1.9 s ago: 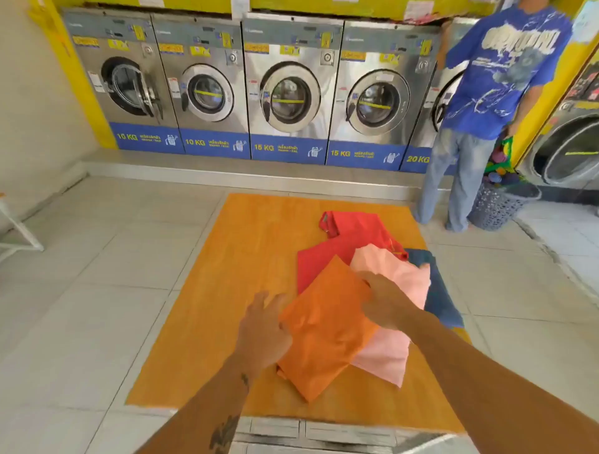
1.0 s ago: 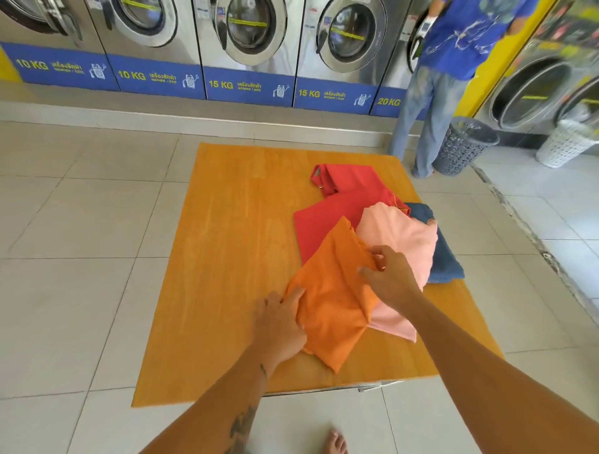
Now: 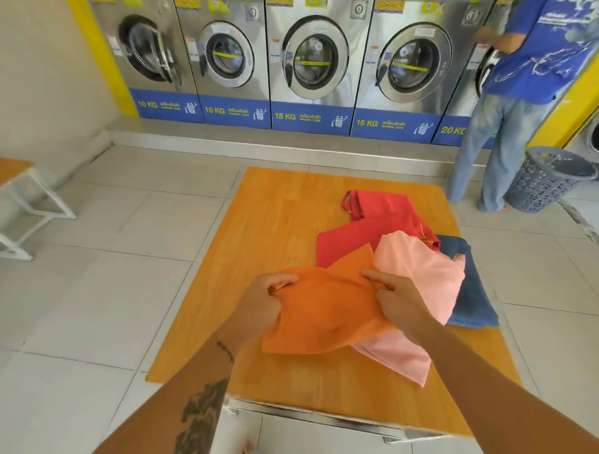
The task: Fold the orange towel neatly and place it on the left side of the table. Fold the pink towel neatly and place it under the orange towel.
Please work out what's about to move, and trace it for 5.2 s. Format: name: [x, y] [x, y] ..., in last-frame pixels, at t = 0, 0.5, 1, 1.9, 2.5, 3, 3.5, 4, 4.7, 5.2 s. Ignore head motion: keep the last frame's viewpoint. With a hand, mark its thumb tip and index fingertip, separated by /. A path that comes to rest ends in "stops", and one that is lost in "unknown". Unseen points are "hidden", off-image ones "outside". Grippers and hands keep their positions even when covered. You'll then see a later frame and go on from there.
orange folded cloth: [326, 307] [289, 230] [285, 180] [283, 184] stops
pink folded cloth: [423, 286] [423, 286] [423, 286] [423, 286] [401, 310] [397, 322] [399, 330] [337, 251] [261, 191] [270, 218]
left hand: [274, 300]/[301, 279] [240, 219]/[261, 201] [254, 166]/[261, 156] [274, 190]/[285, 179] [372, 292]/[375, 257] [365, 316]/[366, 274] [360, 315]/[361, 275] [287, 249]/[271, 229] [229, 193]/[217, 177] [236, 219]/[241, 203]
right hand: [386, 291]/[360, 269] [337, 229]/[324, 211] [320, 178]/[314, 167] [342, 206]/[334, 190] [426, 274]/[426, 242] [416, 292]/[420, 280] [430, 302]/[415, 258] [382, 227]/[349, 197] [290, 182]/[287, 157] [299, 229]/[307, 213]

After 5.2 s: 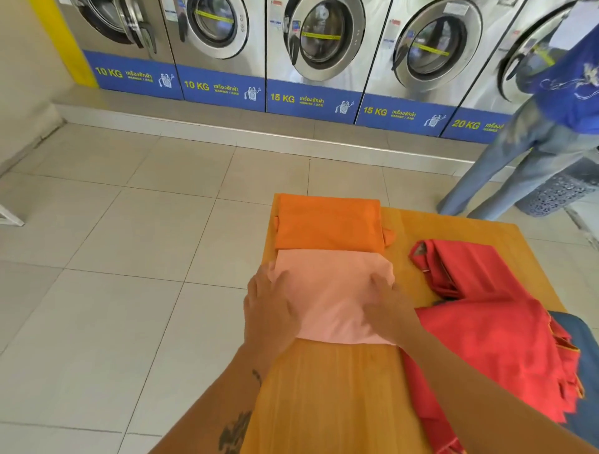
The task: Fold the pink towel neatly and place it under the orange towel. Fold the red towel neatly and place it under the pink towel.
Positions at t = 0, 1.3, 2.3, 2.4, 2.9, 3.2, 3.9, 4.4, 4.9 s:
pink folded cloth: [331, 295] [331, 311] stops
red cloth with yellow trim: [491, 356] [442, 341] [404, 384] [374, 382] [323, 414] [334, 430] [330, 401] stops
red cloth with white trim: [473, 273] [473, 273] [473, 273] [473, 273] [473, 273] [473, 273] [473, 273] [481, 285] [480, 277]
left hand: [284, 300]/[287, 270] [464, 393]/[432, 354] [385, 433]/[393, 370] [347, 434]/[355, 371] outside/[263, 420] outside/[285, 436] [512, 389]/[522, 341] [516, 356]/[512, 309] [527, 348]/[536, 320]
right hand: [369, 306]/[373, 276] [539, 371]/[537, 322] [514, 439]/[507, 402] [476, 434]/[466, 397] outside/[385, 416] outside/[395, 423] [587, 413]/[572, 374] [556, 331]/[556, 310] [539, 301]/[539, 281]

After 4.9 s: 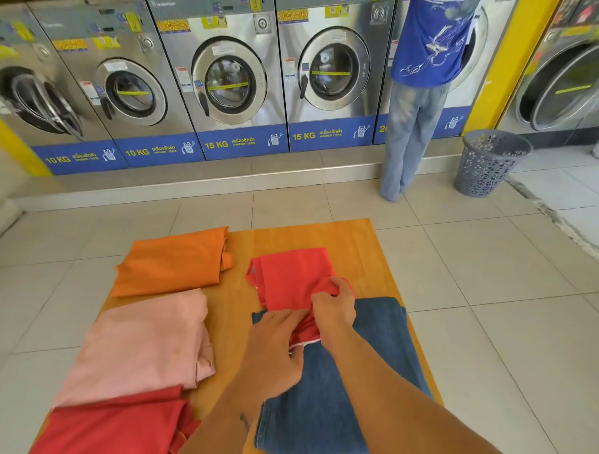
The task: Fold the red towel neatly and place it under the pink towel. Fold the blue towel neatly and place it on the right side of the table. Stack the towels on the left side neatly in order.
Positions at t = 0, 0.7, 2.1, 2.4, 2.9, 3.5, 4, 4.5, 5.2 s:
red cloth with white trim: [295, 281] [217, 292] outside outside outside stops
blue folded denim: [328, 379] [328, 379] [328, 379] [328, 379] [328, 379] [343, 365] [326, 270] [324, 270] [332, 266]
left hand: [300, 344]/[313, 313] [145, 333]/[136, 294] outside outside [249, 418]/[248, 367] [299, 381]/[287, 350] [287, 284]/[277, 260] [265, 297]/[267, 277] outside
right hand: [319, 294]/[332, 273] [206, 284]/[150, 248] outside outside [373, 414]/[373, 367] [384, 378]/[381, 334] [359, 273]/[359, 247] [361, 297]/[363, 265] outside/[195, 452]

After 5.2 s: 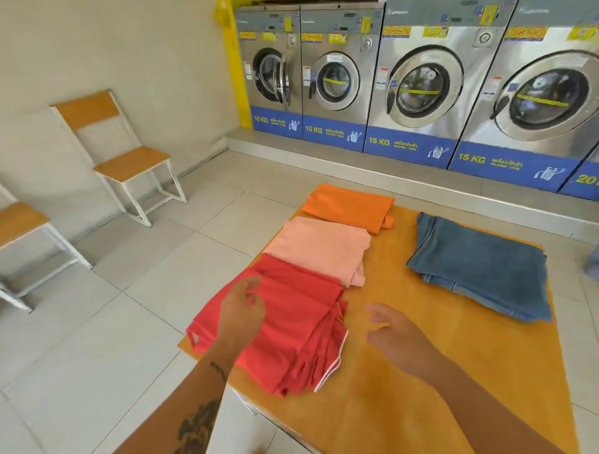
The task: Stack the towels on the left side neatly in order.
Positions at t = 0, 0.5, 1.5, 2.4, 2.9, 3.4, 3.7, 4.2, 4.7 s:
red cloth with white trim: [276, 330] [267, 327] [259, 326] [267, 296] [334, 277] [344, 215] [347, 195] [349, 209] [336, 219]
left hand: [255, 300]/[260, 280] [237, 294]/[242, 269] [234, 293]/[251, 280] [238, 265]/[250, 242] [293, 247]/[305, 223] [316, 194]/[325, 178] [325, 178]/[332, 166] [326, 190]/[332, 184] [289, 225]/[297, 208]
right hand: [368, 334]/[361, 309] [303, 315]/[320, 299] [302, 324]/[314, 306] [322, 285]/[321, 272] [404, 257]/[378, 245] [397, 199]/[382, 192] [392, 182]/[378, 175] [386, 203]/[378, 198] [365, 233]/[373, 227]

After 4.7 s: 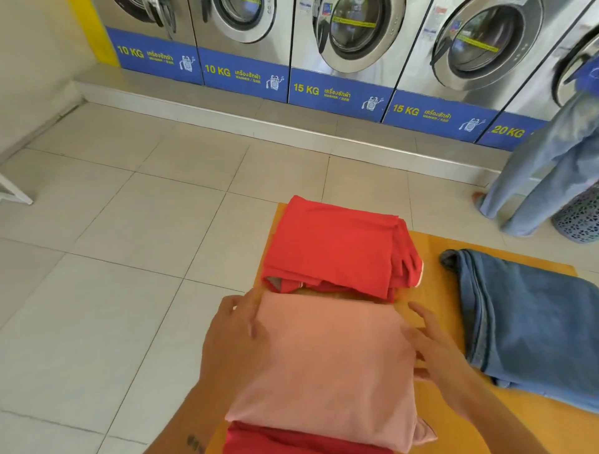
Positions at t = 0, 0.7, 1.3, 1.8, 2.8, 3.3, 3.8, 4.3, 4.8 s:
pink folded cloth: [329, 365] [397, 346] [349, 245] [333, 263] stops
red cloth with yellow trim: [299, 444] [299, 444] [299, 444] [299, 444] [352, 417] [344, 394] [397, 230] [390, 205] [351, 233]
left hand: [255, 321]/[264, 284] [295, 304]/[278, 246] [300, 235]/[301, 213] [244, 367]/[260, 339] outside [302, 444]/[341, 415] [348, 198]/[389, 155] [344, 176]/[365, 144] [327, 210]/[332, 185]
right hand: [400, 323]/[403, 301] [401, 308]/[386, 274] [390, 244]/[383, 221] [427, 346]/[419, 305] outside outside/[452, 409] [482, 255]/[512, 194] [459, 209]/[481, 174] [366, 228]/[365, 201]

